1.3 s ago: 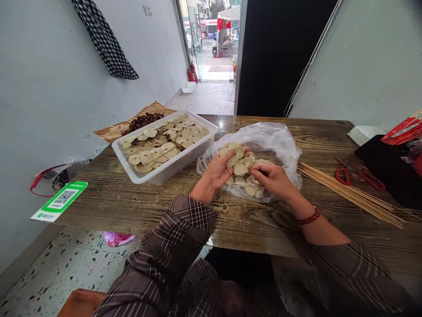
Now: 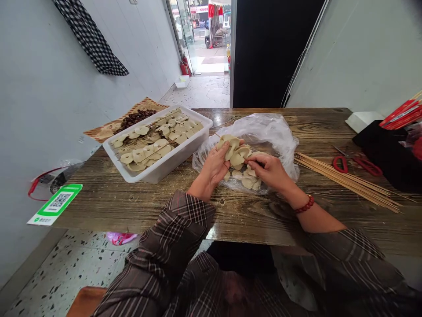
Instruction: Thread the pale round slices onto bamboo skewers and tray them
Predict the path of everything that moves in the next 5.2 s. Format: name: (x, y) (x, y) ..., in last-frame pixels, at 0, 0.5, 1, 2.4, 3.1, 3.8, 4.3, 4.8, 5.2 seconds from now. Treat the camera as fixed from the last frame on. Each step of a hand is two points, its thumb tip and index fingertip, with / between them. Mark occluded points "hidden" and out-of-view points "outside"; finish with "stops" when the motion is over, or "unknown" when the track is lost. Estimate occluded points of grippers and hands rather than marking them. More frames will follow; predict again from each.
bamboo skewer with pale slices: (235, 151) (251, 132) (249, 133) (249, 133) (248, 134) (234, 152) stops
pale round slice: hidden hidden hidden (233, 160) (225, 147) (210, 136) stops
left hand: (230, 140)/(236, 141) (250, 164)/(254, 161) (252, 173)/(259, 173) (232, 165)/(236, 166) (225, 147)/(222, 148) (209, 137)/(205, 138) (210, 138)/(206, 138) (217, 137)/(214, 139) (212, 139)/(208, 138)
right hand: (249, 162)/(244, 164) (266, 148)/(260, 149) (264, 149)/(257, 150) (263, 151)/(258, 151) (262, 152)/(257, 152) (257, 163)/(251, 164) stops

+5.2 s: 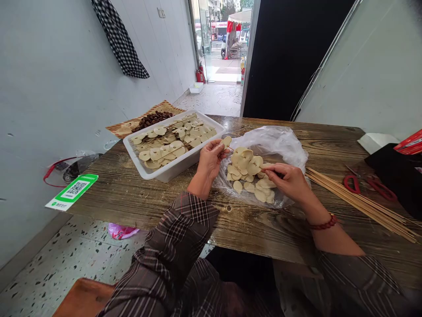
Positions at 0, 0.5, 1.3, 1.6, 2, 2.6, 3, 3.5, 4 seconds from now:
bamboo skewer with pale slices: (245, 159) (245, 160) (246, 159) (246, 158) (244, 159) (245, 157) (256, 146) (255, 145) (248, 150)
pale round slice: (226, 142) (228, 143) (232, 144) (232, 141) (230, 144) (235, 145) (247, 134) (246, 134) (240, 141)
pale round slice: hidden hidden hidden hidden hidden hidden hidden (243, 167) (228, 144)
left hand: (225, 145)/(222, 143) (227, 144)/(224, 145) (232, 149)/(228, 148) (230, 142)/(228, 143) (233, 144)/(232, 144) (236, 145)/(236, 147) (243, 158)/(243, 158) (246, 171)/(247, 171) (227, 145)/(225, 143)
right hand: (266, 171)/(260, 172) (266, 171)/(259, 172) (267, 171)/(260, 171) (265, 171)/(259, 172) (263, 173)/(257, 173) (264, 171)/(258, 172) (274, 165)/(269, 165) (274, 164)/(268, 164) (271, 168)/(265, 168)

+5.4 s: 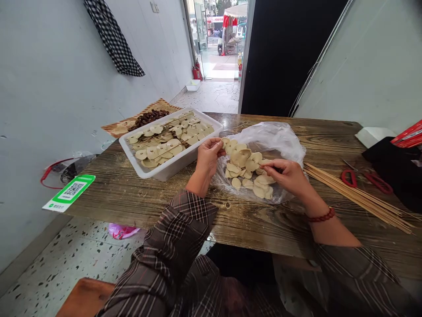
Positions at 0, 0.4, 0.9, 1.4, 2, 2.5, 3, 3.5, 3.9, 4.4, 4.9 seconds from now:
bamboo skewer with pale slices: (243, 156) (242, 157) (242, 156) (241, 153) (239, 155) (238, 154) (238, 153) (237, 155) (238, 155) (238, 155) (244, 147)
pale round slice: (225, 144) (225, 144) (225, 144) (227, 140) (223, 142) (223, 140) (221, 141) (221, 143) (223, 143) (224, 143) (233, 130)
left hand: (226, 142)/(222, 142) (224, 142)/(222, 142) (225, 143)/(223, 143) (222, 138)/(224, 139) (226, 140)/(224, 140) (224, 137)/(228, 139) (227, 139)/(228, 139) (230, 141)/(230, 142) (230, 142)/(231, 142) (229, 139)/(232, 140) (243, 151)/(243, 148)

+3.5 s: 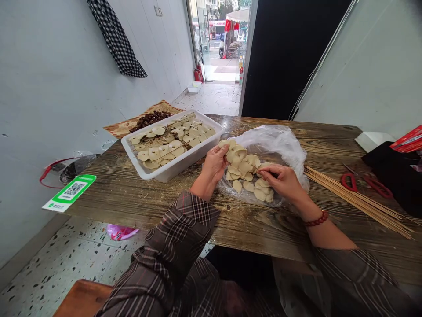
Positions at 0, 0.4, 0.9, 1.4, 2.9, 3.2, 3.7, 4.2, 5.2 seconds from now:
bamboo skewer with pale slices: (239, 157) (239, 157) (239, 157) (246, 149) (243, 148) (244, 146) (244, 147) (244, 149) (242, 151)
pale round slice: (223, 145) (225, 145) (225, 145) (235, 133) hidden hidden hidden hidden hidden
left hand: (231, 143)/(231, 144) (231, 145)/(233, 144) (231, 142)/(233, 142) (244, 154)/(244, 150) (250, 160)/(247, 158) (251, 160)/(245, 158) (246, 154)/(244, 154) stops

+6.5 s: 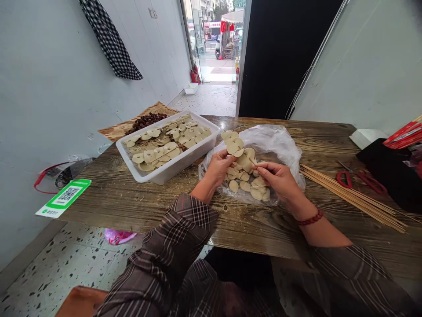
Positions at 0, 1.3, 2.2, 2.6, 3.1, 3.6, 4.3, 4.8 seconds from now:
bamboo skewer with pale slices: (239, 151) (239, 149) (250, 142) (252, 139) (242, 144) (234, 153) stops
left hand: (241, 155)/(239, 153) (240, 152)/(241, 155) (229, 144)/(228, 147) (223, 148)/(223, 142) (220, 139)/(225, 139) (228, 142)/(229, 140) (233, 144)/(233, 143) (234, 144)/(236, 145)
right hand: (256, 168)/(252, 169) (258, 168)/(253, 170) (266, 163)/(261, 163) (267, 161)/(263, 161) (261, 167)/(256, 167) (254, 172)/(250, 172) stops

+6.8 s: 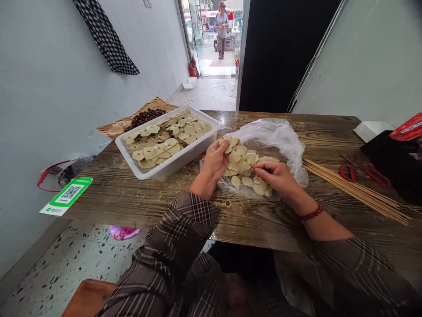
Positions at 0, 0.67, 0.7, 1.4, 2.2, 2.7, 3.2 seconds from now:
bamboo skewer with pale slices: (238, 153) (256, 139) (256, 138) (253, 142) (245, 155) stops
pale round slice: hidden hidden hidden (234, 154) (220, 138) stops
left hand: (231, 138)/(233, 141) (237, 163)/(237, 160) (235, 164)/(237, 161) (232, 155)/(233, 155) (222, 142)/(220, 140) (222, 141)/(220, 140) (225, 140)/(222, 141)
right hand: (253, 170)/(250, 173) (269, 157)/(264, 158) (269, 156)/(264, 158) (267, 158)/(262, 160) (270, 168)/(267, 170) stops

